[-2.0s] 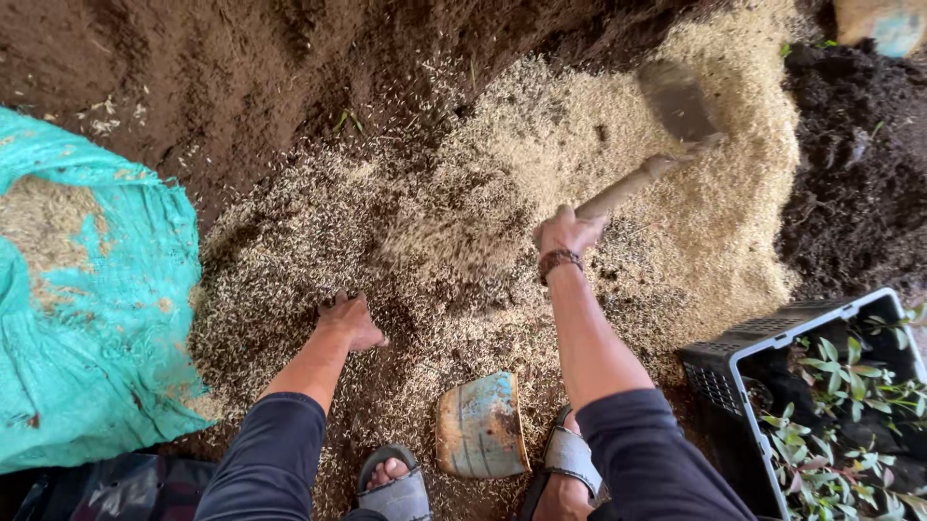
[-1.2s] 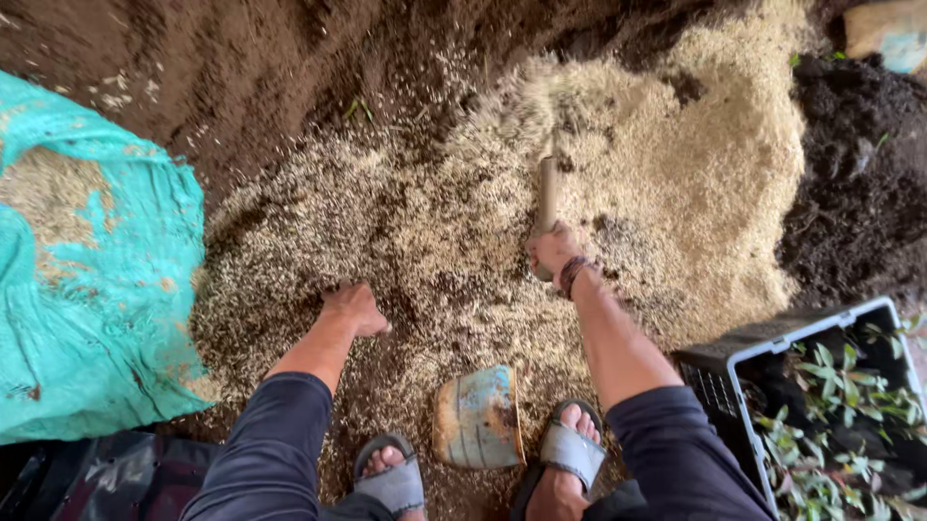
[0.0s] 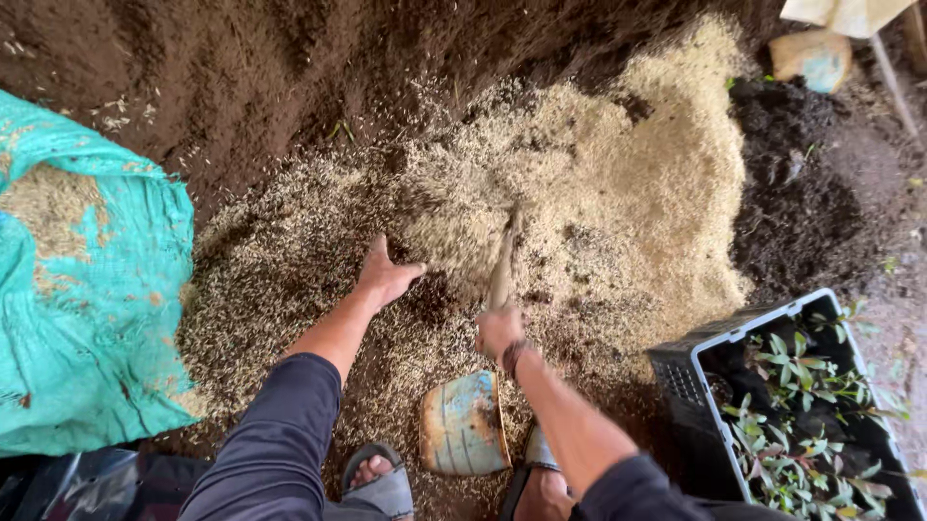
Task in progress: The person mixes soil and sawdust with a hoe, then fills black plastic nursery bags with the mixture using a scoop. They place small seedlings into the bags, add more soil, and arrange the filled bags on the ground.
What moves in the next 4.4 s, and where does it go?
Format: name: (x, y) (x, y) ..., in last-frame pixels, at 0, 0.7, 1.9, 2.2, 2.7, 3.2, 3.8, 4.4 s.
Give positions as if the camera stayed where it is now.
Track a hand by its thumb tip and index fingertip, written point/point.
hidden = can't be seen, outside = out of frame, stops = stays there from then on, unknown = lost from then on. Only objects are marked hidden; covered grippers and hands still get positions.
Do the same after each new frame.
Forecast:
short wooden-handled hoe: (507, 249) (559, 206) (481, 262) (523, 243) (483, 274) (482, 204) (500, 207) (754, 193)
left hand: (424, 265)/(376, 232) (423, 272)/(376, 239) (408, 272)/(362, 254) (373, 279)/(347, 276) (286, 265)/(222, 256) (279, 263)/(213, 269) (292, 240)/(245, 239) (311, 245)/(263, 253)
right hand: (482, 315)/(488, 312) (532, 269)/(545, 261) (463, 339)/(471, 321) (490, 323)/(509, 295) (474, 349)/(484, 338) (475, 259)/(479, 254) (473, 277)/(483, 266) (655, 223)/(672, 232)

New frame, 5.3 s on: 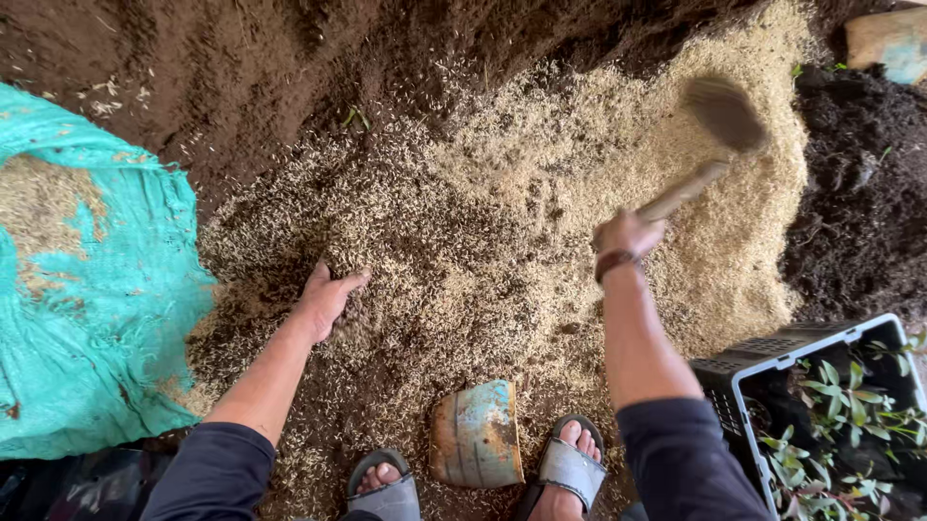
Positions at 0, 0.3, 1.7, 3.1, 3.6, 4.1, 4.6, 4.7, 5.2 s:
short wooden-handled hoe: (701, 175) (666, 249) (595, 240) (664, 232) (790, 353) (581, 290) (480, 281) (504, 257) (474, 282)
left hand: (369, 272)/(326, 250) (337, 257)/(306, 252) (324, 254)/(301, 254) (369, 266)/(317, 245) (378, 270)/(329, 251) (368, 271)/(319, 252) (355, 275)/(311, 256) (351, 276)/(313, 256) (340, 270)/(311, 263)
right hand: (611, 219)/(628, 214) (565, 262)/(584, 254) (532, 316)/(550, 302) (594, 271)/(603, 262) (671, 335)/(686, 336) (516, 328)/(524, 330) (460, 367)/(477, 352) (474, 345)/(492, 330) (481, 365)/(494, 349)

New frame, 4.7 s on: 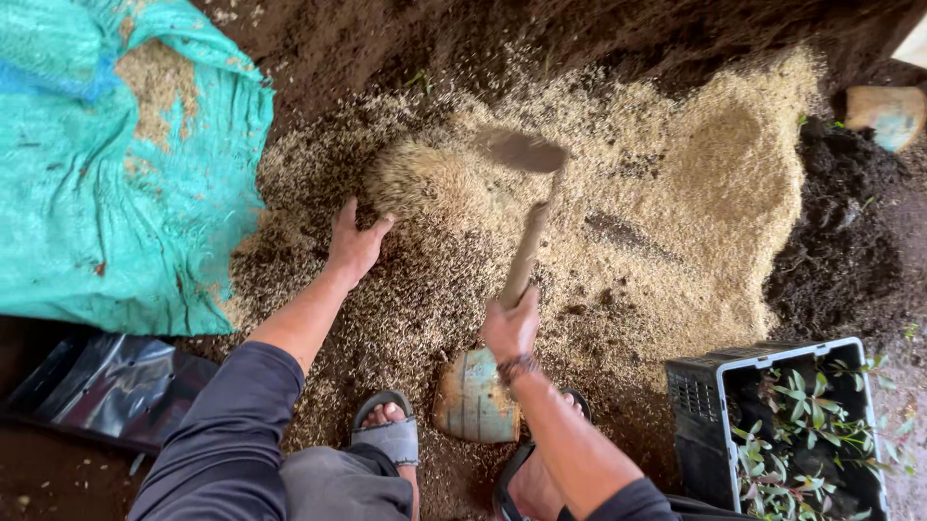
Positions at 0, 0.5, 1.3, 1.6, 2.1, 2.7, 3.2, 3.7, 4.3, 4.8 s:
short wooden-handled hoe: (535, 224) (500, 245) (511, 260) (585, 229) (535, 200) (615, 220) (540, 236) (505, 194) (542, 256) (666, 285)
left hand: (392, 219)/(355, 197) (378, 214)/(348, 206) (403, 238)/(393, 253) (363, 225)/(326, 221) (422, 217)/(389, 208) (384, 261)/(345, 263) (438, 250)/(415, 237) (358, 212)/(315, 216) (402, 244)/(354, 248) (415, 306)/(361, 295)
right hand: (493, 301)/(512, 290) (494, 322)/(508, 309) (488, 339)/(498, 327) (526, 284)/(531, 278) (505, 287)/(524, 270) (570, 295)/(585, 281) (508, 317)/(516, 302) (485, 263)/(486, 258) (500, 320)/(524, 306) (587, 322)/(602, 315)

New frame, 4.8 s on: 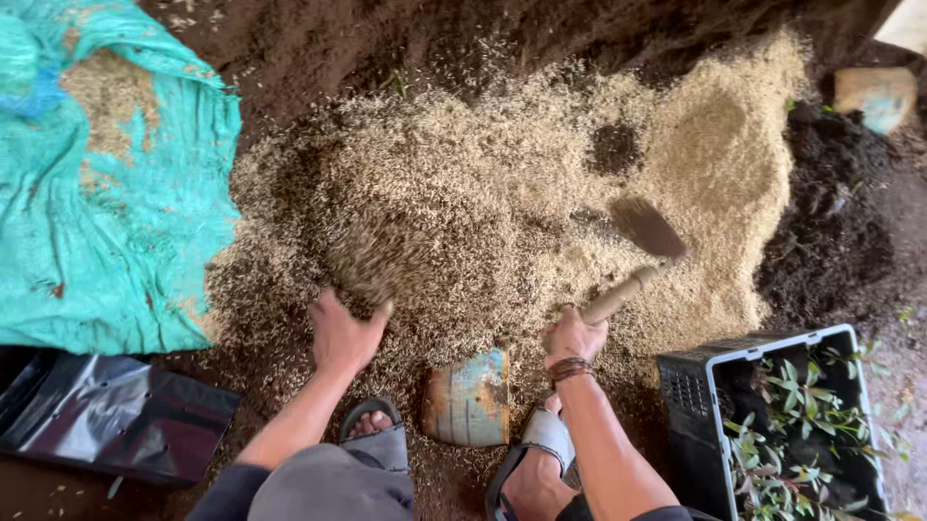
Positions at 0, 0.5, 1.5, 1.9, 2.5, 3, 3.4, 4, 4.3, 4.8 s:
short wooden-handled hoe: (637, 281) (528, 325) (506, 284) (703, 241) (628, 288) stops
worn blue and tan plastic scoop: (466, 399) (466, 399) (466, 399) (466, 399) (466, 399) (466, 399) (466, 399) (455, 416) (475, 421) (494, 387)
left hand: (390, 308)/(334, 298) (448, 320)/(397, 310) (412, 281)/(380, 270) (385, 311)/(361, 295) (377, 310)/(358, 293) (374, 310)/(355, 294) (376, 313)/(357, 296) (421, 377)/(398, 381) (444, 403)/(417, 367) (443, 388)/(449, 394)
right hand: (562, 319)/(578, 311) (477, 382)/(487, 378) (501, 363)/(512, 356) (661, 304)/(682, 304) (530, 301)/(547, 284) (536, 219)/(534, 235) (492, 248)/(492, 237) (478, 388)/(500, 388) (503, 373)/(504, 371) (525, 357)/(524, 339)

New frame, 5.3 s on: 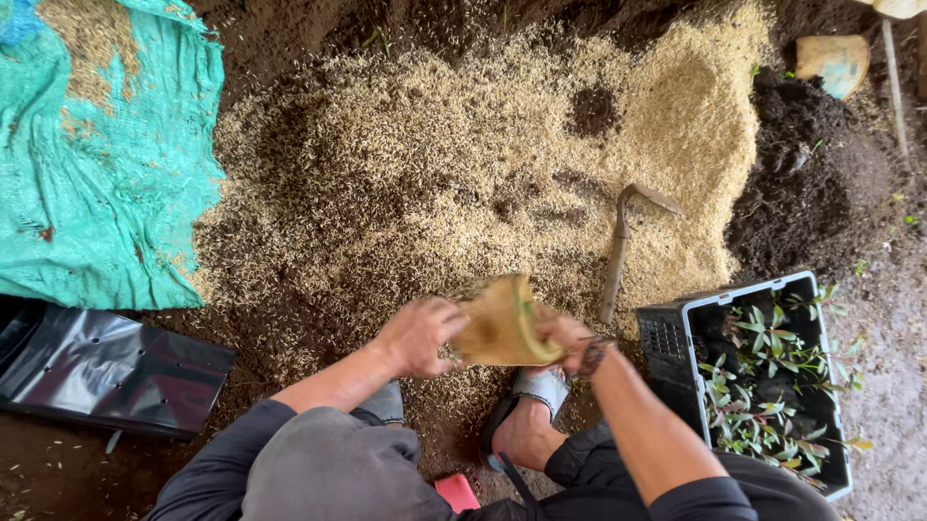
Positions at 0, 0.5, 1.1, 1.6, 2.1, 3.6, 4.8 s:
worn blue and tan plastic scoop: (503, 323) (547, 303) (482, 174) (517, 337) (427, 262) (251, 403) (424, 349)
left hand: (455, 356)/(455, 318) (404, 320)/(335, 272) (411, 260)/(379, 246) (283, 245)/(226, 223) (352, 221)/(319, 222) (131, 369)/(116, 360) (82, 351)/(44, 313)
right hand: (535, 328)/(531, 302) (559, 317)/(588, 277) (486, 212)/(517, 146) (526, 361)/(567, 318) (432, 280)/(442, 274) (258, 396)/(294, 352) (414, 353)/(413, 298)

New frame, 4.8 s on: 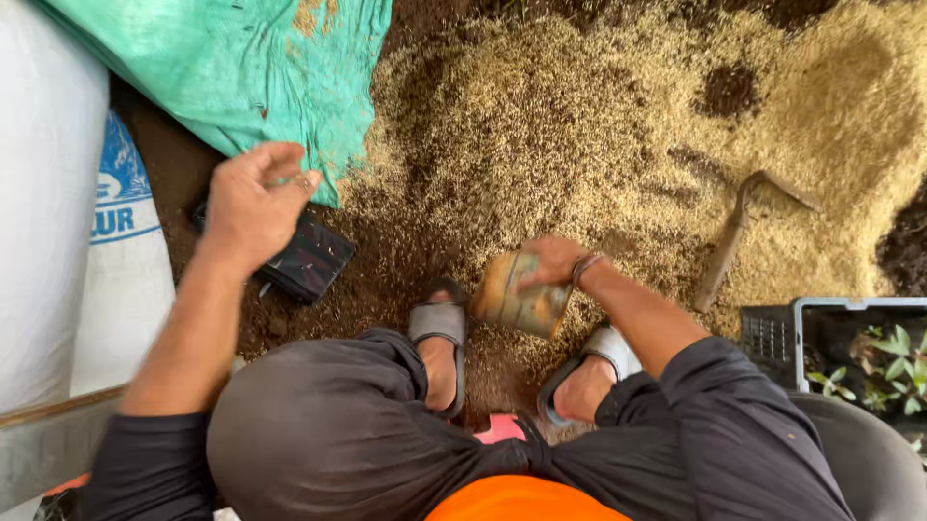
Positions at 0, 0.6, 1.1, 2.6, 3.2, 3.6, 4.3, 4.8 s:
worn blue and tan plastic scoop: (521, 294) (536, 221) (560, 258) (646, 247) stops
black plastic nursery bag: (297, 256) (297, 256) (297, 256) (297, 256) (297, 256) (263, 243) (546, 115) (535, 165)
left hand: (317, 182)/(302, 158) (432, 209)/(419, 179) (458, 222)/(446, 184) (401, 148)/(383, 123) (213, 216)/(204, 200) (247, 237)/(245, 232) (496, 101)/(491, 105) (460, 106)/(439, 97)
right hand: (511, 298)/(519, 256) (538, 220)/(565, 214) (556, 243)/(576, 235) (546, 209)/(545, 207) (490, 274)/(491, 261) (488, 267)/(492, 257) (554, 228)/(501, 222) (553, 224)/(547, 226)

